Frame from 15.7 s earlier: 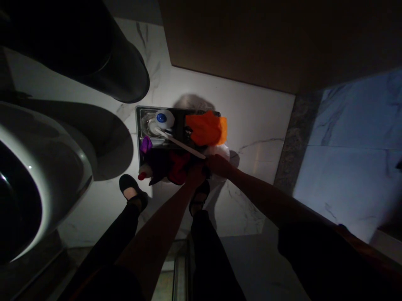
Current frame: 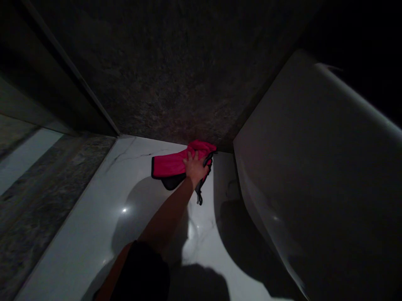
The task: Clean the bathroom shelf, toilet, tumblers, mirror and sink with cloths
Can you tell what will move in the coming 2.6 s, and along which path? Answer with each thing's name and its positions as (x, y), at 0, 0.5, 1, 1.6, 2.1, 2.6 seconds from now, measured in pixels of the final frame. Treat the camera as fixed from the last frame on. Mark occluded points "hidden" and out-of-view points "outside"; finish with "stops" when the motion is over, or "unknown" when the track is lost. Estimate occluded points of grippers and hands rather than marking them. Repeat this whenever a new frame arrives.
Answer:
pink and gray cloth: (183, 165) (213, 210) (259, 280) (188, 300) outside outside

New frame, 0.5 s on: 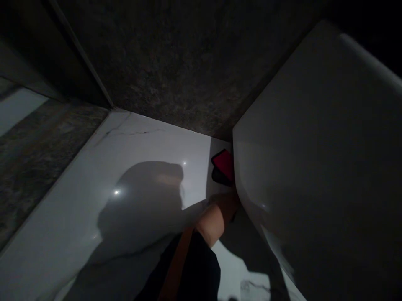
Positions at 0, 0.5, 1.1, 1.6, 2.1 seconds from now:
pink and gray cloth: (206, 193) (241, 256) (173, 268) (208, 294) outside

